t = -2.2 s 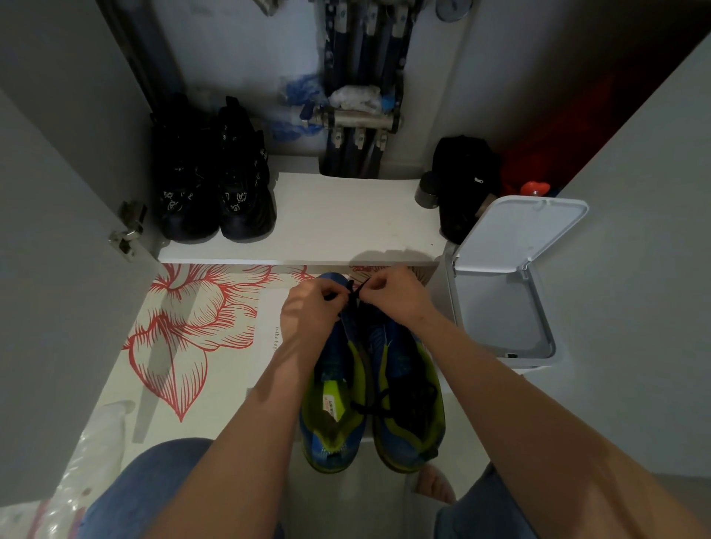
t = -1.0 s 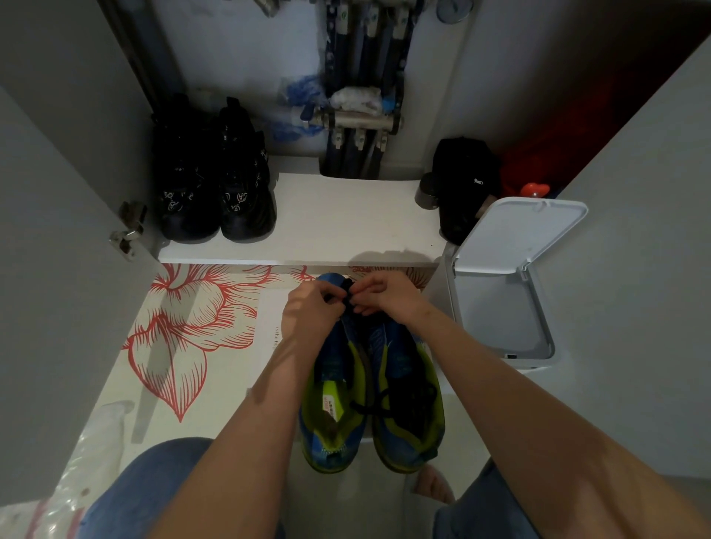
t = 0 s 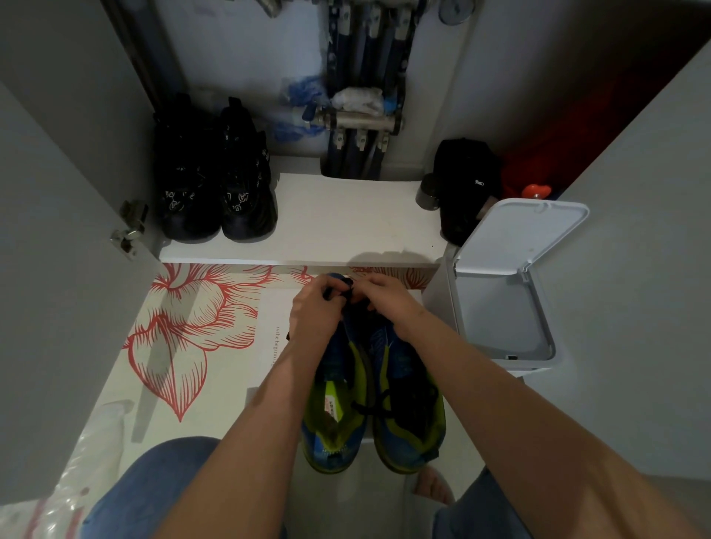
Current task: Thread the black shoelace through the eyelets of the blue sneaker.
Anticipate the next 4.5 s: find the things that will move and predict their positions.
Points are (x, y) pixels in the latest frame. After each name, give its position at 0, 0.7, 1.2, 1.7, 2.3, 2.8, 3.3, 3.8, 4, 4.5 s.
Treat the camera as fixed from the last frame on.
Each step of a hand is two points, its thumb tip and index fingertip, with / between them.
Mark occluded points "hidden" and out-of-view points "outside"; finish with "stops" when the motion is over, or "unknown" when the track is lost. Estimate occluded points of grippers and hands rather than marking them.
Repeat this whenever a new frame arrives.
black shoelace: (347, 291) (343, 292) (347, 293) (348, 289) (344, 267) (343, 263) (341, 248) (361, 243) (367, 240) (331, 263)
left hand: (339, 298)/(346, 288) (327, 290)/(331, 292) (329, 292)/(341, 284) (349, 269)/(344, 285) (326, 257)/(341, 254) (330, 254)/(340, 241) (317, 263)/(333, 263) (286, 241)/(294, 241) (269, 232)/(285, 234) (330, 223)/(333, 225)
right hand: (353, 289)/(351, 292) (350, 296)/(347, 299) (358, 289)/(355, 296) (356, 288)/(352, 291) (353, 293)/(347, 291) (353, 295)/(342, 283) (359, 233)/(357, 234) (422, 221)/(412, 213) (439, 219)/(439, 216) (348, 290)/(335, 261)

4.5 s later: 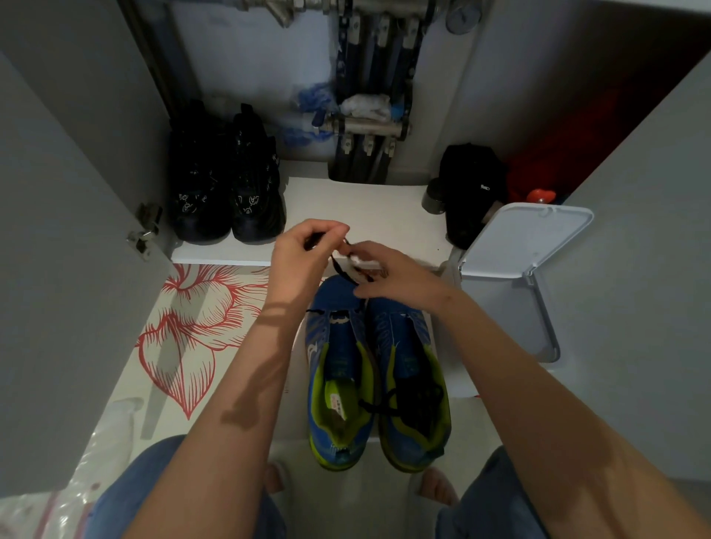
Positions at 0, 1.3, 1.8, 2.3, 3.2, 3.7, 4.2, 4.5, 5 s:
black shoelace: (340, 264) (331, 263) (355, 258) (338, 266) (322, 293) (329, 305) stops
left hand: (340, 225)/(342, 227) (329, 233)/(343, 236) (342, 264)/(353, 288) (340, 283)/(341, 287) (320, 286)/(321, 298) (332, 325)/(315, 318) (317, 323)/(310, 328) (315, 323)/(307, 328) (315, 319)/(309, 323)
right hand: (356, 291)/(344, 263) (341, 255)/(321, 287) (364, 245)/(358, 248) (378, 257)/(390, 221) (330, 298)/(328, 293) (340, 317)/(338, 317) (336, 313)/(335, 311) stops

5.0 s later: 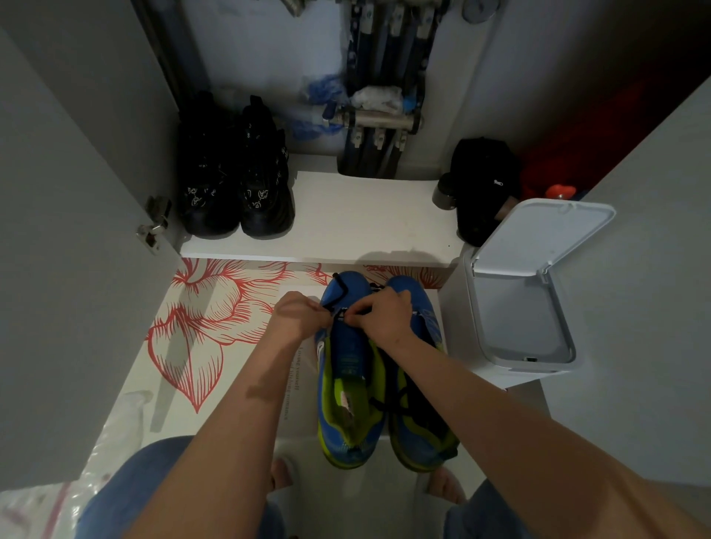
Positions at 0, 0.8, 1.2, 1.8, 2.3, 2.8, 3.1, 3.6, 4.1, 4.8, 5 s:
black shoelace: (339, 299) (338, 300) (339, 298) (332, 295) (331, 277) (309, 264) (325, 291) (325, 264) (305, 316) (321, 300) (327, 330)
left hand: (325, 316)/(319, 319) (338, 325)/(334, 320) (343, 327)/(342, 317) (310, 290)/(324, 285) (319, 313)/(316, 316) (298, 220)/(308, 217) (301, 270)/(304, 262) (310, 296)/(314, 295) (326, 246)/(330, 226) (325, 276)/(334, 288) (337, 238)/(351, 268)
right hand: (344, 313)/(342, 312) (352, 313)/(348, 318) (349, 313)/(341, 319) (333, 309)/(331, 305) (336, 257)/(332, 258) (324, 282)/(318, 280) (329, 256)/(323, 259) (333, 227)/(322, 231) (264, 412)/(270, 395) (372, 235)/(358, 241) (328, 276)/(318, 285)

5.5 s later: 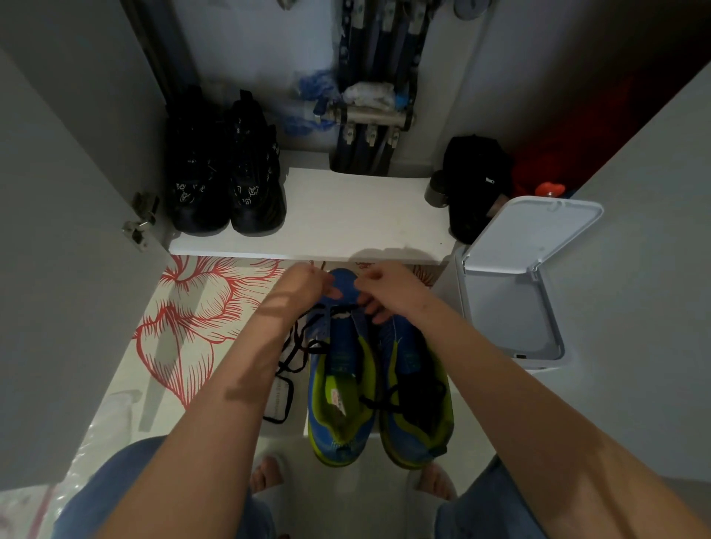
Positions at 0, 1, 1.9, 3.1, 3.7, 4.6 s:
black shoelace: (301, 333) (351, 312) (363, 306) (347, 309) (350, 307) (323, 318)
left hand: (328, 271)/(333, 282) (344, 309)/(345, 312) (293, 314)/(289, 299) (317, 321)/(301, 329) (326, 305)/(308, 307) (318, 329)/(312, 325)
right hand: (350, 282)/(353, 292) (369, 319)/(372, 321) (404, 214)/(398, 225) (363, 313)/(375, 311) (374, 260)/(380, 264) (339, 341)/(329, 324)

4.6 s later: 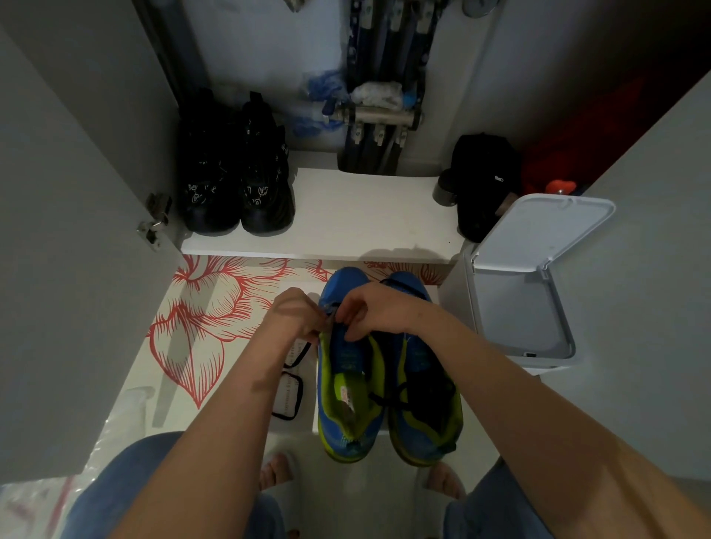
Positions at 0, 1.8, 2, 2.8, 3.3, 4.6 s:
black shoelace: (332, 316) (334, 314) (332, 315) (331, 301) (315, 295) (319, 285)
left hand: (327, 327)/(321, 323) (325, 324)/(322, 321) (326, 326)/(324, 327) (302, 279)/(310, 272) (289, 262)/(301, 266) (312, 254)/(337, 261)
right hand: (348, 339)/(338, 322) (355, 319)/(343, 332) (356, 321)/(350, 336) (327, 285)/(327, 288) (354, 328)/(373, 317) (324, 213)/(331, 232)

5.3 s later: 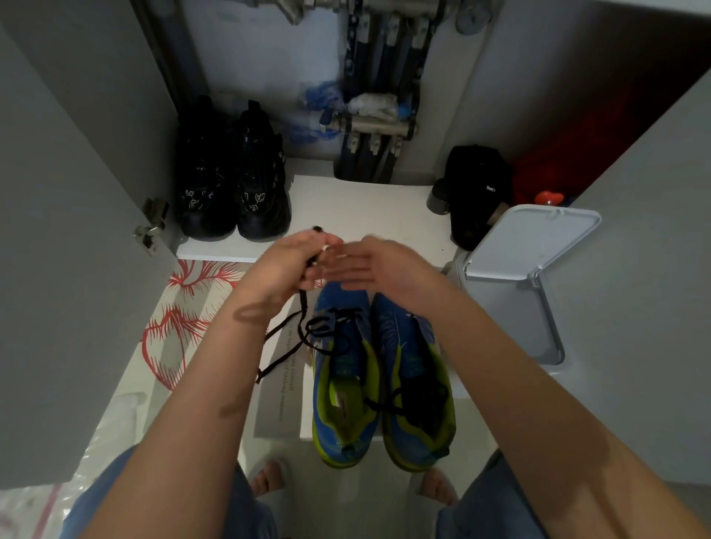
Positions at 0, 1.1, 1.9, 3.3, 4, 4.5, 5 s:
black shoelace: (304, 311) (310, 307) (355, 318) (360, 323) (362, 320) (358, 316) (352, 317)
left hand: (322, 234)/(339, 244) (309, 233)/(322, 229) (349, 318)/(352, 320) (356, 318)/(357, 322) (357, 324)/(352, 304) (299, 306)/(302, 291) (304, 333)/(293, 328)
right hand: (341, 247)/(324, 258) (325, 333)/(312, 326) (375, 332)/(376, 332) (375, 337)/(374, 333) (371, 323)/(374, 330) (400, 254)/(393, 261) (372, 327)/(379, 322)

